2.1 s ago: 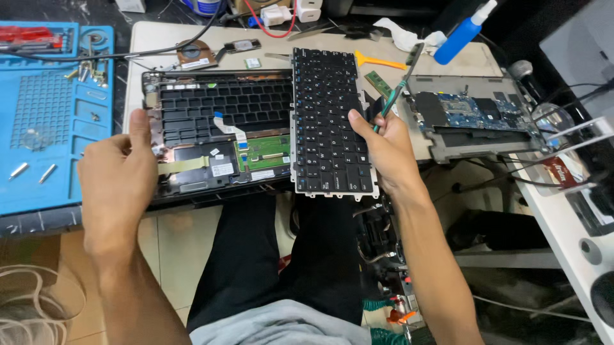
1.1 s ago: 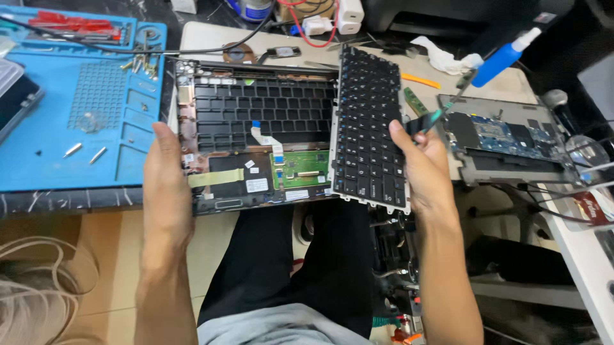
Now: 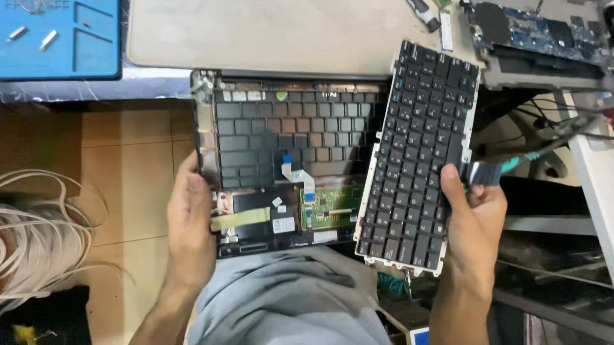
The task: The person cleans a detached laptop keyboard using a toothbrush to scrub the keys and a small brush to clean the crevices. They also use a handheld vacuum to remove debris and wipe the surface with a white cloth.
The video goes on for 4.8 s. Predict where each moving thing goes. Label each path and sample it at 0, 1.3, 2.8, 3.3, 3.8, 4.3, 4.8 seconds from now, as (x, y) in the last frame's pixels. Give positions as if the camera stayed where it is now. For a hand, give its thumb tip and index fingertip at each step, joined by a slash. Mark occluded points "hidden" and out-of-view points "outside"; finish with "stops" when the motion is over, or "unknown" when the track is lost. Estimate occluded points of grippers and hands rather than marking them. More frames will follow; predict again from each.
black laptop keyboard: (419, 155) (380, 212) (275, 36) (244, 9) outside outside (225, 4)
black and green toothbrush: (532, 155) (472, 236) outside (263, 53) (245, 65) (237, 50) (254, 17)
open laptop palmrest chassis: (293, 161) (302, 202) stops
left hand: (195, 176)/(217, 145) (326, 233)/(323, 206) (216, 14)/outside (224, 79)/outside (216, 64)/outside (215, 62)/outside (220, 65)/outside
right hand: (450, 169)/(460, 182) (406, 232)/(425, 256) (364, 25)/(391, 42) (277, 52)/(276, 42) (257, 63)/(272, 57) (251, 49)/(275, 44) (265, 24)/(275, 19)

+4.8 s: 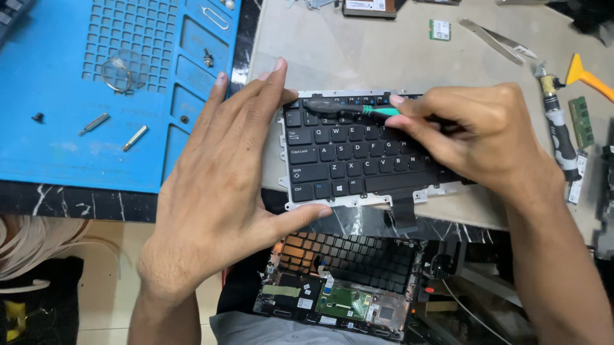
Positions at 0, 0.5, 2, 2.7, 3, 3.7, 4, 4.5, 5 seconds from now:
black laptop keyboard: (380, 147) (389, 147) (398, 138) (403, 136) (403, 136) (398, 135) stops
black and green toothbrush: (376, 110) (381, 136) (456, 131) (420, 132) (422, 122) (373, 144) (368, 150) (357, 146) (338, 161)
left hand: (338, 204)/(281, 63) (337, 208)/(284, 67) (351, 214)/(305, 109) (351, 217)/(307, 110) (351, 217)/(296, 90) (353, 216)/(267, 77) (355, 216)/(265, 78) (361, 215)/(244, 71) (360, 211)/(243, 69)
right hand: (388, 127)/(403, 122) (397, 153)/(408, 153) (461, 148)/(465, 147) (425, 153)/(432, 149) (426, 140)/(435, 142) (379, 165)/(386, 168) (374, 169)/(380, 168) (365, 166)/(374, 164) (346, 182)/(355, 176)

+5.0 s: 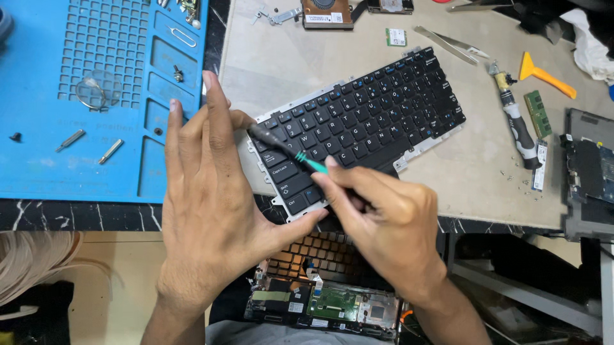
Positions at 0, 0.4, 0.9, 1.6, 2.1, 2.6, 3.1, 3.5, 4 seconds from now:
black laptop keyboard: (355, 130) (353, 130) (360, 134) (362, 140) (376, 130) (374, 127) (376, 129) (379, 134) (379, 137)
black and green toothbrush: (307, 161) (337, 145) (357, 138) (410, 133) (394, 158) (414, 162) (411, 185) (405, 203) (441, 156)
left hand: (333, 206)/(205, 81) (333, 205)/(214, 82) (328, 209)/(268, 116) (317, 215)/(273, 118) (352, 201)/(322, 76) (349, 193)/(321, 78) (349, 197)/(323, 80) (350, 198)/(329, 84) (348, 201)/(326, 87)
right hand: (316, 180)/(324, 174) (342, 163)/(347, 164) (361, 156)/(371, 155) (416, 147)/(421, 149) (396, 175)/(404, 169) (416, 176)/(428, 173) (419, 194)/(424, 195) (411, 216)/(423, 210) (450, 154)/(463, 156)

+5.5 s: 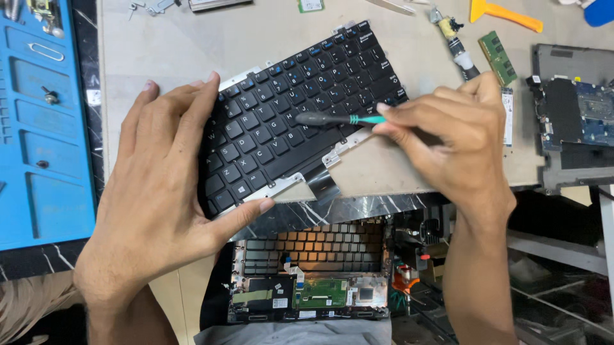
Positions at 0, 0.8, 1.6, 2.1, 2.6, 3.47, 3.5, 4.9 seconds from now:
black laptop keyboard: (291, 125) (293, 125) (293, 128) (292, 128) (291, 127) (292, 129) (291, 128) (285, 106)
black and green toothbrush: (365, 120) (361, 130) (382, 93) (391, 67) (379, 67) (370, 88) (366, 91) (408, 160)
left hand: (270, 202)/(215, 76) (269, 201)/(215, 75) (269, 205)/(214, 77) (269, 205)/(213, 81) (266, 205)/(212, 80) (267, 207)/(211, 80) (267, 207)/(211, 80) (352, 186)/(363, 65)
right hand: (370, 121)/(384, 125) (367, 139)/(380, 135) (390, 104)/(396, 102) (395, 82)/(404, 79) (383, 82)/(391, 78) (379, 97)/(389, 91) (371, 106)/(380, 99) (420, 178)/(425, 166)

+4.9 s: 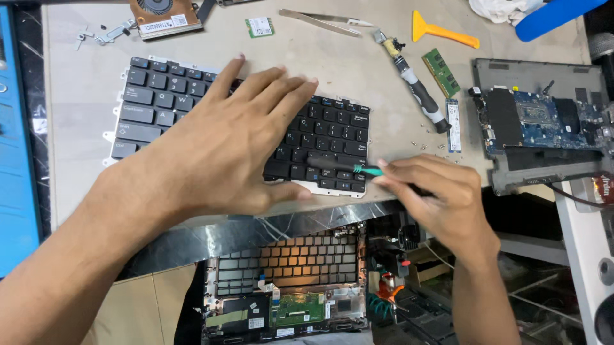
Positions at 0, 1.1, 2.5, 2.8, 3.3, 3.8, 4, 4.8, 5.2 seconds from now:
black and green toothbrush: (366, 170) (402, 172) (392, 156) (351, 152) (368, 145) (393, 140) (344, 134) (347, 121) (362, 109)
left hand: (311, 199)/(312, 83) (312, 192)/(321, 91) (313, 193)/(318, 94) (314, 192)/(322, 93) (309, 193)/(317, 96) (308, 196)/(318, 97) (310, 196)/(321, 74) stops
right hand: (379, 186)/(382, 175) (413, 181)/(418, 176) (401, 171)/(406, 158) (359, 167)/(368, 156) (377, 158)/(384, 148) (399, 152)/(411, 141) (350, 146)/(361, 135) (363, 132)/(373, 121) (369, 121)/(377, 110)

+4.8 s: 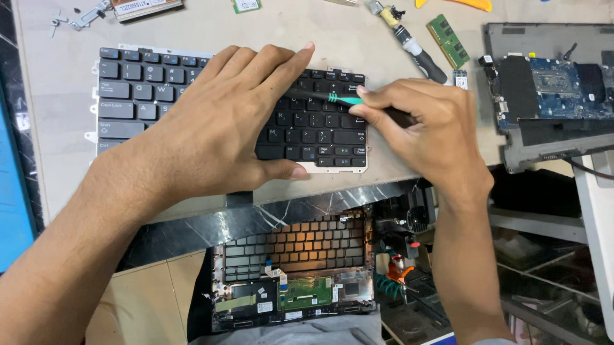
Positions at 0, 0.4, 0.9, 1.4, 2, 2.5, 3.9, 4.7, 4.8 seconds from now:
black laptop keyboard: (231, 110) (231, 110) (226, 114) (224, 113) (231, 120) (224, 121) (221, 121) stops
black and green toothbrush: (342, 100) (357, 86) (398, 90) (399, 95) (340, 88) (347, 88) (327, 130) (355, 134) (349, 131)
left hand: (305, 181)/(309, 47) (306, 181)/(309, 48) (305, 182)/(305, 53) (302, 179)/(302, 51) (163, 191)/(156, 43) (161, 194)/(155, 42) (163, 184)/(155, 53) stops
right hand: (359, 111)/(370, 98) (366, 99)/(374, 87) (405, 100)/(415, 90) (406, 106)/(416, 96) (349, 99)/(359, 90) (357, 100)/(365, 91) (342, 145)/(344, 130) (363, 151)/(369, 133) (358, 145)/(364, 131)

